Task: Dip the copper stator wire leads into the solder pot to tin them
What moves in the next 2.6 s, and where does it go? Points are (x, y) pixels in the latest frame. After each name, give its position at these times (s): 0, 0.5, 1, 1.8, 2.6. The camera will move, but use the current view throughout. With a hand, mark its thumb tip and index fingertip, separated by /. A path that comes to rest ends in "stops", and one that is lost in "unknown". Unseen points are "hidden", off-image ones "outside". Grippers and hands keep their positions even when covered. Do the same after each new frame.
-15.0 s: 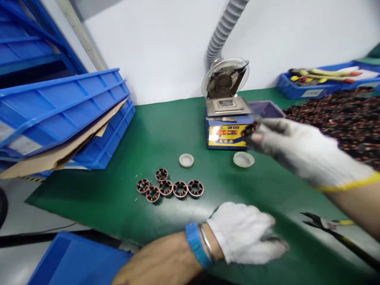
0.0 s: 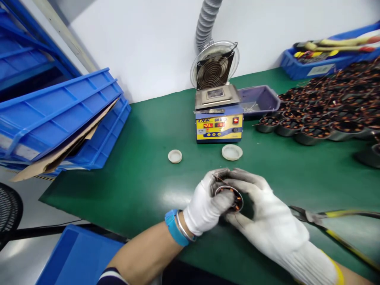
copper-wound stator in grey metal housing: (229, 199) (232, 208) (249, 159) (246, 149) (246, 100)
left hand: (230, 187)/(229, 175) (228, 187)/(216, 189) (211, 166)/(209, 171) (220, 171)/(218, 170) (222, 174)/(221, 171)
right hand: (227, 203)/(224, 183) (242, 219)/(222, 192) (246, 173)/(245, 153) (242, 152)/(244, 145) (237, 107)/(239, 93)

